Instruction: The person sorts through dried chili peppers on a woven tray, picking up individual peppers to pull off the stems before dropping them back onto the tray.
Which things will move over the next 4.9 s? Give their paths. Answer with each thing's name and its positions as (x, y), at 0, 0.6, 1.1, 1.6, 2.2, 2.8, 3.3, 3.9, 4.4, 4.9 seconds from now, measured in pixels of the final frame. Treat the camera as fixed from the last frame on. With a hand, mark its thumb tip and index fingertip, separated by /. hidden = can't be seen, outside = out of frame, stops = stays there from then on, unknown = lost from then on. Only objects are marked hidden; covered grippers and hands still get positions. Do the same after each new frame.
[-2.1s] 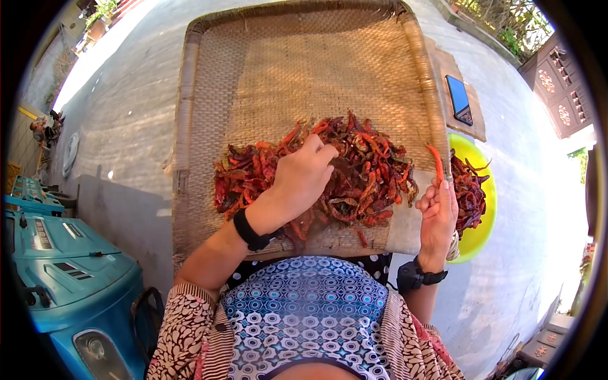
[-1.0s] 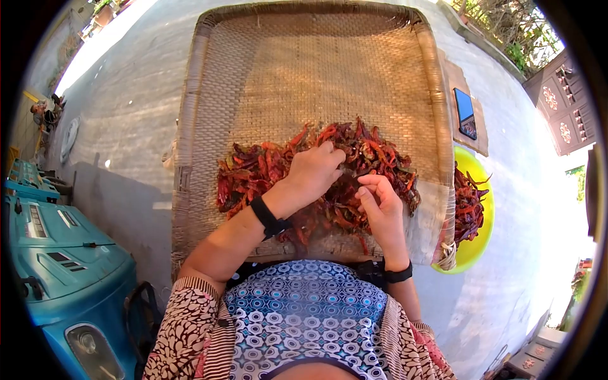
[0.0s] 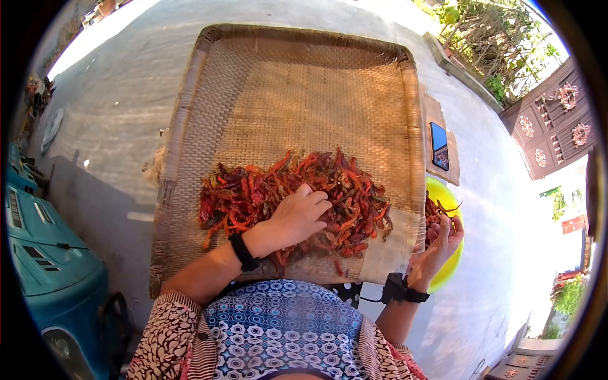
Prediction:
thin orange-red chili pepper: hidden hidden (326, 207) (322, 210) (328, 208) (388, 212) hidden hidden hidden hidden
thin dark red chili pepper: hidden hidden hidden hidden hidden hidden hidden (383, 213) (432, 209) hidden
left hand: (323, 226)/(329, 207) (324, 215)/(321, 204) (311, 197)/(317, 196) (311, 200)/(316, 192) (315, 212)/(321, 194) (318, 212)/(316, 213) (317, 211)/(323, 201) (303, 232)/(305, 225) (303, 237)/(310, 220) (307, 209)/(309, 197)
right hand: (447, 218)/(451, 216) (355, 202)/(357, 190) (346, 213)/(344, 203) (340, 220)/(342, 212) (346, 220)/(349, 215) (390, 221)/(399, 210) (382, 216)/(382, 215) (368, 234)/(372, 223) (431, 222)/(435, 217) (346, 191)/(347, 182)

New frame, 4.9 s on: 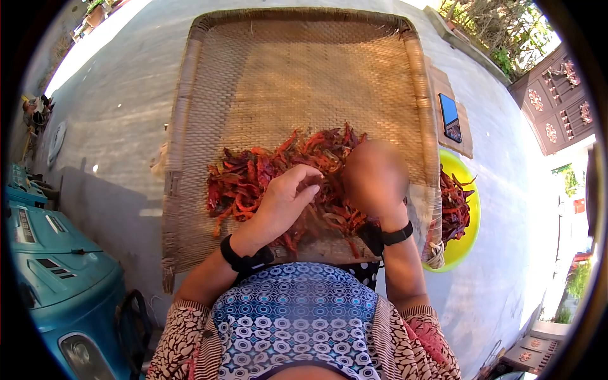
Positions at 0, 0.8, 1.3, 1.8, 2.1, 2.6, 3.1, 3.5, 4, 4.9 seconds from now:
wide wrinkled red chili pepper: hidden hidden hidden hidden (261, 170) (303, 187) (310, 190) (315, 206) (438, 172) hidden
left hand: (316, 187)/(318, 174) (325, 202)/(329, 195) (323, 202)/(325, 194) (304, 187)/(304, 178) (257, 178)/(254, 169) (293, 187)/(289, 185) (297, 189)/(297, 191) (302, 200)/(301, 197) (237, 165)/(231, 153) (301, 203)/(297, 199)
right hand: (357, 167)/(358, 157) (339, 206)/(340, 195) (436, 198)/(421, 188) (366, 202)/(363, 200) (464, 203)/(455, 193) (321, 211)/(323, 196) (316, 206)/(322, 174) (335, 201)/(328, 196) (445, 195)/(441, 183) (316, 203)/(315, 201)

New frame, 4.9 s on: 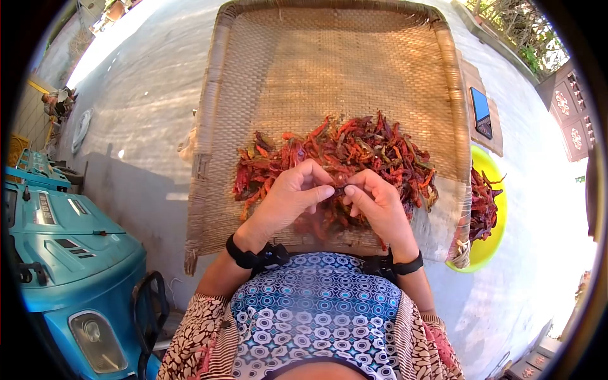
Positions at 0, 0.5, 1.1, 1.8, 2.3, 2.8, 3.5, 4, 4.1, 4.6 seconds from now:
small dark purple chili pepper: (339, 190) (467, 173) hidden hidden hidden hidden hidden hidden hidden hidden
broad crimson chili pepper: hidden hidden hidden hidden hidden hidden (295, 167) (355, 202) (396, 184) hidden
left hand: (332, 189)/(328, 185) (321, 176)/(322, 176) (342, 202)/(341, 198) (254, 166)/(252, 159) (255, 167)/(251, 161) (339, 217)/(339, 208) (286, 172)/(286, 166) (335, 205)/(336, 193) (317, 183)/(318, 167) (319, 170)/(323, 159)
right hand: (348, 190)/(347, 188) (471, 192)/(462, 186) (357, 200)/(358, 196) (482, 199)/(475, 188) (430, 186)/(425, 178) (354, 207)/(351, 201) (448, 194)/(438, 181) (368, 201)/(367, 198) (412, 188)/(407, 187) (444, 202)/(440, 189)

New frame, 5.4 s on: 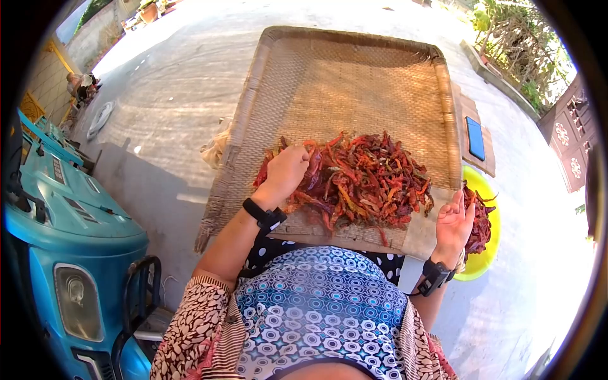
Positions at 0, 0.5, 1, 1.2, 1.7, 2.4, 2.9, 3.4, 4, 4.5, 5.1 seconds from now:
slender orange chili pepper: hidden (346, 178) (395, 185) (470, 180) hidden hidden hidden hidden hidden hidden hidden
large dark red chili pepper: (261, 173) (261, 173) (261, 173) (261, 173) (261, 173) (261, 173) (294, 177) (343, 184) (413, 176) hidden hidden
long glossy crimson chili pepper: hidden hidden hidden hidden hidden hidden hidden hidden hidden (318, 169) (354, 197)
left hand: (305, 163)/(304, 158) (325, 176)/(330, 170) (317, 175)/(312, 163) (311, 174)/(309, 160) (310, 170)/(307, 162) (357, 217)/(360, 203) (269, 175)/(265, 165) (340, 193)/(345, 184) (322, 182)/(321, 173) (314, 182)/(309, 175) (341, 198)/(338, 195)
right hand: (470, 200)/(464, 192) (372, 186)/(369, 180) (413, 186)/(406, 188) (469, 196)/(462, 189) (413, 191)/(408, 187) (377, 199)/(372, 198) (474, 204)/(464, 193) (375, 204)/(371, 194) (415, 190)/(411, 189) (442, 197)/(436, 188) (372, 199)/(368, 195)

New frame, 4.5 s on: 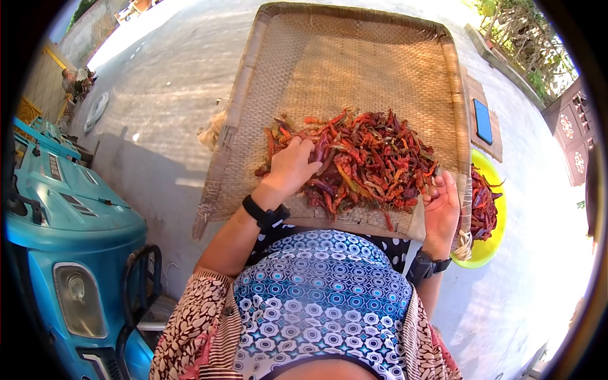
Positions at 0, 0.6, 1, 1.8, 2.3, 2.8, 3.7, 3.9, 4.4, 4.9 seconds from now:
long glossy crimson chili pepper: (320, 148) (359, 179) (391, 166) hidden hidden hidden hidden hidden hidden hidden
dull red chili pepper: hidden hidden hidden (358, 197) (448, 167) hidden hidden hidden hidden hidden
thin red chili pepper: hidden hidden hidden hidden hidden (325, 151) (427, 163) (486, 177) hidden hidden
glossy purple chili pepper: hidden hidden hidden hidden hidden hidden hidden hidden (331, 166) (380, 187)
left hand: (315, 163)/(310, 154) (344, 180)/(342, 176) (336, 179)/(336, 169) (346, 195)/(346, 192) (326, 172)/(327, 163) (320, 154)/(322, 148) (317, 162)/(319, 153) (316, 169)/(316, 160) (328, 177)/(321, 164) (338, 178)/(334, 167)
right hand: (451, 181)/(444, 171) (378, 181)/(374, 177) (412, 173)/(402, 173) (369, 196)/(364, 192) (456, 180)/(450, 174) (428, 179)/(422, 171) (430, 178)/(427, 174) (479, 190)/(480, 183) (419, 178)/(417, 171) (395, 185)/(392, 182)

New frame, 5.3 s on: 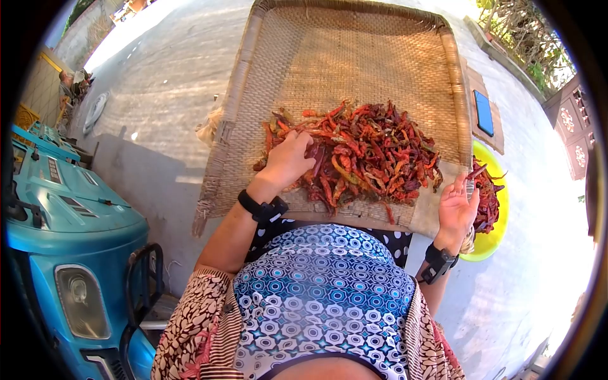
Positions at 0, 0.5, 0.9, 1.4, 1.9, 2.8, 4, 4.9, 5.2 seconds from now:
plump maroon chili pepper: hidden (357, 176) (364, 184) (429, 166) (447, 166) stops
reddish-brown chili pepper: hidden hidden hidden hidden hidden (337, 138) (493, 199) hidden hidden
pale mottled chili pepper: hidden hidden hidden hidden hidden hidden hidden (362, 188) (392, 180)
left hand: (312, 158)/(308, 147) (345, 179)/(349, 170) (358, 190)/(360, 183) (318, 159)/(314, 149) (316, 166)/(311, 151) (337, 142)/(337, 141) (264, 164)/(259, 154) (352, 194)/(355, 185) (336, 173)/(334, 157)
right hand: (475, 185)/(467, 176) (384, 175)/(379, 169) (369, 183)/(366, 180) (441, 170)/(437, 166) (472, 181)/(465, 166) (399, 173)/(396, 166) (500, 199)/(495, 186) (379, 179)/(373, 179) (407, 171)/(398, 173)

